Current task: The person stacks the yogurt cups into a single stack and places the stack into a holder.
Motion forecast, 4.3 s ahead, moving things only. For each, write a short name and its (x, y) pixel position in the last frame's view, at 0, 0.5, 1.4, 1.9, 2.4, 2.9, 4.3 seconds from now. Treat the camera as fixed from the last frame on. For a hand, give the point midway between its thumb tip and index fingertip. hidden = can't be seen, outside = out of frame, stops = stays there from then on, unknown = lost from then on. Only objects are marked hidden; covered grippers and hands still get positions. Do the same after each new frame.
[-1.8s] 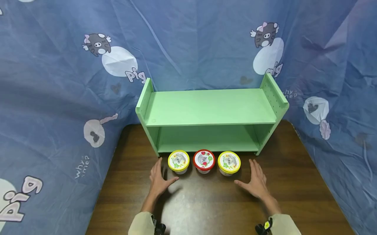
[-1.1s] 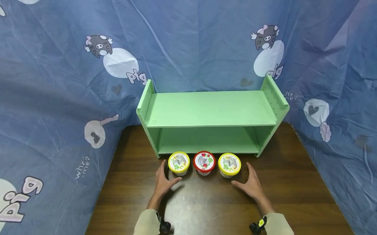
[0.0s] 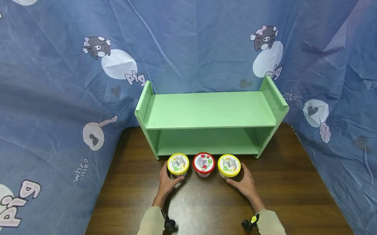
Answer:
yogurt cup with yellow lid: (229, 166) (229, 166) (229, 166) (229, 166) (230, 166) (231, 164) (219, 151)
right hand: (231, 168) (229, 168) (227, 166) (227, 167) (228, 167) (228, 164) (216, 152)

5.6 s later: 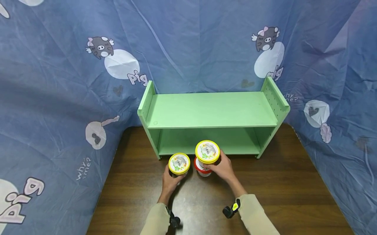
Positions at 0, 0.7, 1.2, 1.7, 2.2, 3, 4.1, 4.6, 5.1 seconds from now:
yogurt cup with yellow lid: (179, 165) (180, 165) (179, 165) (179, 165) (179, 165) (179, 159) (182, 149) (186, 144) (194, 143)
left hand: (178, 165) (177, 165) (178, 165) (177, 165) (177, 165) (177, 159) (180, 150) (185, 147) (191, 144)

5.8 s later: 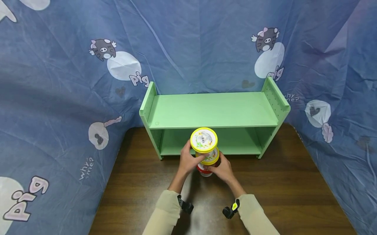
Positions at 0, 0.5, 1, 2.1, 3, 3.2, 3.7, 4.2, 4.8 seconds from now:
left hand: (201, 145) (202, 146) (203, 146) (200, 148) (198, 153) (197, 154) (197, 157) (197, 160) (198, 162)
right hand: (206, 155) (207, 156) (207, 156) (211, 155) (222, 152) (224, 150) (231, 146) (237, 141) (244, 134)

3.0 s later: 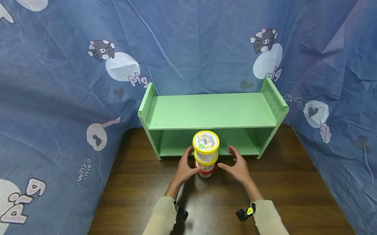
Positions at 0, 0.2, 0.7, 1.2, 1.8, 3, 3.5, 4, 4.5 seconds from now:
left hand: (197, 154) (196, 155) (196, 158) (196, 161) (197, 163) (197, 165) (199, 166) (201, 165) (202, 165)
right hand: (220, 152) (223, 151) (230, 147) (235, 142) (243, 134) (257, 124) (268, 119) (272, 114) (270, 112)

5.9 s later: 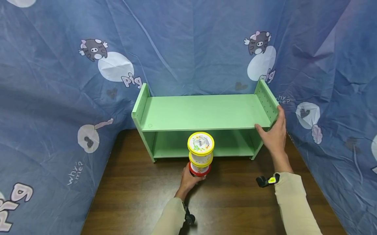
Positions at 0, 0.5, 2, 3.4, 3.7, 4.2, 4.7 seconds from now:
yogurt cup with yellow lid: (201, 148) (201, 148) (204, 147) (205, 136) (205, 132) (209, 124) (210, 117)
yogurt cup with red lid: (200, 171) (199, 171) (201, 171) (204, 166) (204, 164) (207, 160) (208, 154)
yogurt cup with yellow lid: (201, 161) (201, 161) (203, 163) (205, 154) (205, 152) (208, 146) (209, 140)
left hand: (198, 167) (198, 167) (200, 166) (202, 161) (202, 159) (205, 155) (206, 151)

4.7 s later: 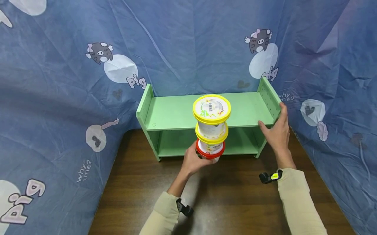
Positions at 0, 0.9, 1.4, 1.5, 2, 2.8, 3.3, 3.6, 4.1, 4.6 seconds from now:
yogurt cup with yellow lid: (212, 116) (207, 99) (206, 87) (206, 86) (205, 75) (202, 66) (202, 65) (203, 64) stops
yogurt cup with red lid: (210, 152) (208, 141) (208, 131) (208, 130) (207, 122) (205, 112) (205, 110) stops
yogurt cup with yellow lid: (211, 138) (208, 124) (208, 114) (208, 112) (207, 103) (204, 93) (205, 91) stops
left hand: (208, 149) (207, 138) (207, 131) (206, 129) (206, 122) (204, 112) (204, 109) stops

